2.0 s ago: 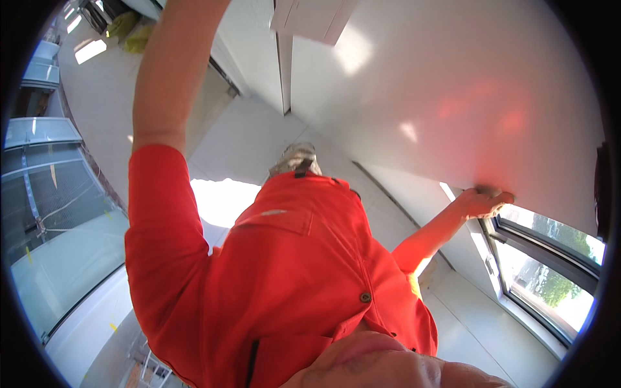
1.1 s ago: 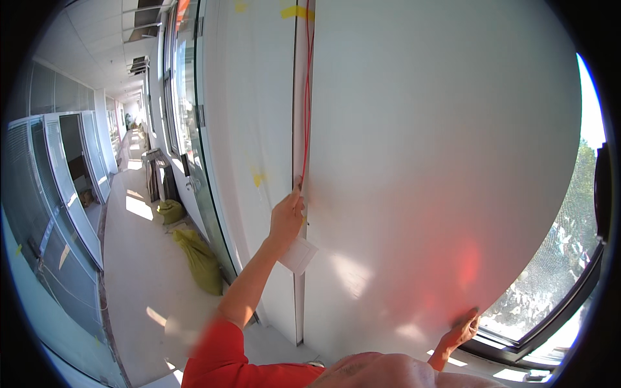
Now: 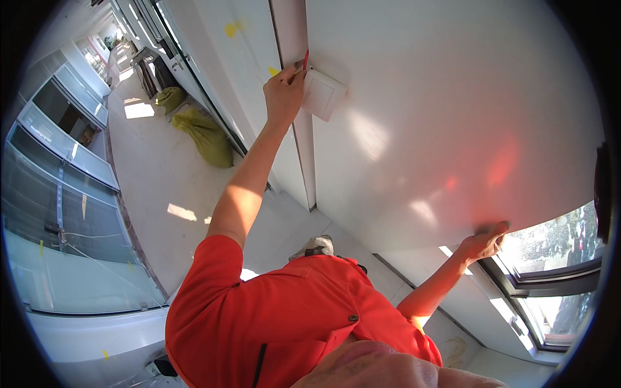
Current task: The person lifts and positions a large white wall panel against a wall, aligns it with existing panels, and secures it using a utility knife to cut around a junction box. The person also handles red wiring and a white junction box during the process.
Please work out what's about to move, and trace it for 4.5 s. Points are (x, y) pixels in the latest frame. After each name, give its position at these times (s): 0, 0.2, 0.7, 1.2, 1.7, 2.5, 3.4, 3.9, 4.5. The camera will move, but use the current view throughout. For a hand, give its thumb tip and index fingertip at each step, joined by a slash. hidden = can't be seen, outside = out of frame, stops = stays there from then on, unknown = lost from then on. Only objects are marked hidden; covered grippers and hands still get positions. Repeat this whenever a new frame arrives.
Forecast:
large white wall panel: (446, 112) (448, 113) (445, 109) (457, 107) (454, 95) (453, 87) (460, 91) (459, 86) (489, 57)
red electrical wire: (306, 58) (306, 62) (309, 60) (314, 65) (307, 62) (305, 64) hidden hidden outside
left hand: (302, 73)/(302, 73) (301, 71)/(303, 72) (304, 68)/(303, 68) (311, 69)/(309, 70) (303, 67)/(301, 67) (318, 103)/(306, 67) (316, 95)/(316, 81) (315, 94)/(314, 86) (303, 69)/(317, 70)
right hand: (505, 225)/(502, 216) (507, 228)/(499, 216) (508, 229)/(500, 218) (509, 235)/(501, 225) (506, 233)/(499, 221) (509, 232)/(506, 219) (508, 242)/(507, 227) (510, 242)/(508, 227) (499, 233)/(496, 228)

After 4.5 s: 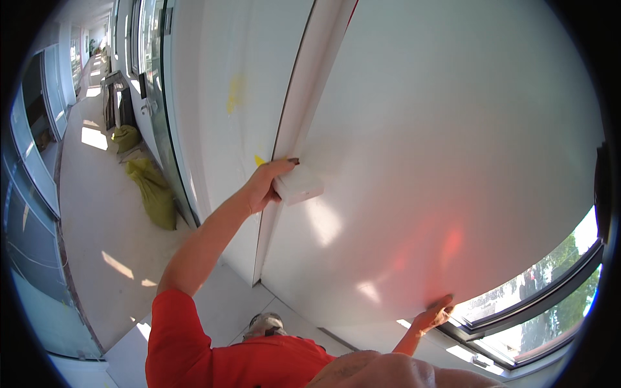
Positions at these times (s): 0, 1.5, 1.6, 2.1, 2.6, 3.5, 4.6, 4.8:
large white wall panel: (446, 155) (413, 181) (413, 185) (414, 168) (407, 160) (404, 151) (426, 170) (420, 168)
white square junction box: (299, 185) (297, 180) (298, 181) (306, 189) (309, 189) (327, 182) (319, 186) (319, 186)
red electrical wire: (352, 14) hidden hidden hidden (335, 121) (312, 172) (322, 131) (317, 123)
left hand: (291, 165)/(299, 164) (310, 188)/(307, 168) (315, 188)/(308, 167) (308, 185)/(304, 165) (294, 176)/(311, 169) (321, 203)/(312, 175) (304, 189)/(302, 168) (298, 182)/(298, 163)
right hand: (450, 298)/(446, 295) (452, 292)/(446, 290) (452, 292)/(447, 292) (333, 211)/(332, 208) (304, 187)/(318, 185) (328, 193)/(341, 174) (432, 295)/(443, 300) (421, 296)/(436, 294)

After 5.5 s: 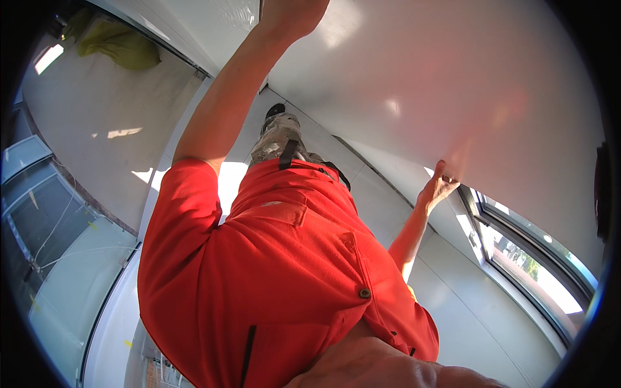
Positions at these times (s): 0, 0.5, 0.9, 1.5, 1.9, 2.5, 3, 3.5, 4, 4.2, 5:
large white wall panel: (451, 78) (458, 86) (471, 83) (463, 84) (495, 50) hidden hidden hidden hidden hidden hidden
right hand: (444, 161)/(461, 163) (444, 162)/(459, 163) (442, 162)/(457, 166) (443, 164)/(457, 165) (447, 164)/(458, 165) (520, 195)/(518, 200) (524, 189)/(522, 197) (520, 208)/(516, 197) (518, 212)/(510, 200) (520, 217)/(511, 201) (515, 219)/(508, 203)

